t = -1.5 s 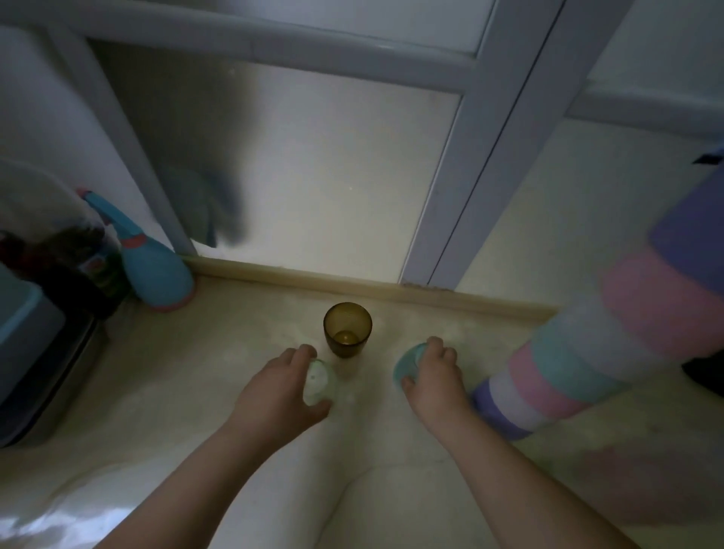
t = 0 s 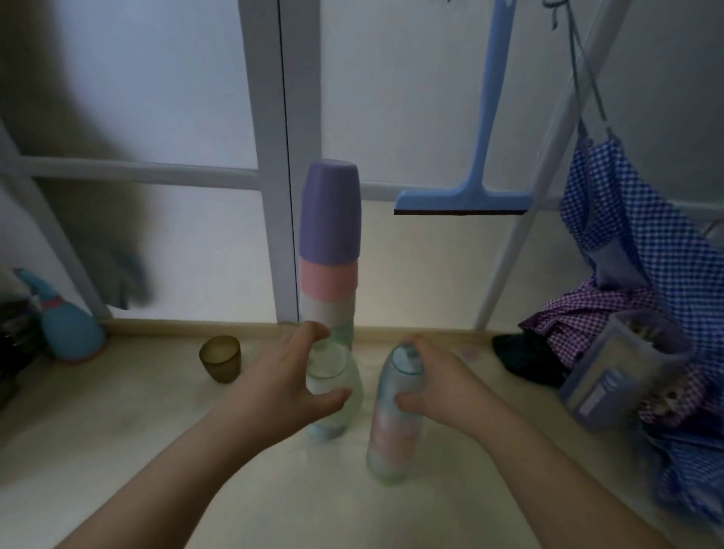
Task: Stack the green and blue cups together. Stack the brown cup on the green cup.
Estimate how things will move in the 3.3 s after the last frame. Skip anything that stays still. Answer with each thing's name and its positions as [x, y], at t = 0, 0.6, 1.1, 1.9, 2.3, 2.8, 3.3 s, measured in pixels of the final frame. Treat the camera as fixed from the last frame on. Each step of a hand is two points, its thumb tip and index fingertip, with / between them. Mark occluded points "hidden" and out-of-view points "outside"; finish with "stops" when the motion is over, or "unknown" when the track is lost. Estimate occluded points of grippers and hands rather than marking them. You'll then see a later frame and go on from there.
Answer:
translucent green cup: [334, 379] [420, 336] [410, 367] stops
translucent blue cup: [400, 381] [420, 406] [420, 406] hidden hidden hidden hidden
translucent brown cup: [222, 359] [222, 359] [222, 359] [221, 357] [226, 357] [222, 389] [339, 411]
left hand: [356, 388]/[336, 326] [446, 340]/[428, 288] [393, 359]/[373, 340] [97, 405]/[92, 388] [89, 414]/[84, 397] [175, 422]/[185, 384] [312, 464]/[314, 445]
right hand: [393, 396]/[394, 338] [452, 402]/[456, 361] [410, 427]/[402, 399] [199, 377]/[226, 324] [194, 367]/[229, 329] [178, 414]/[212, 330] [332, 482]/[357, 381]

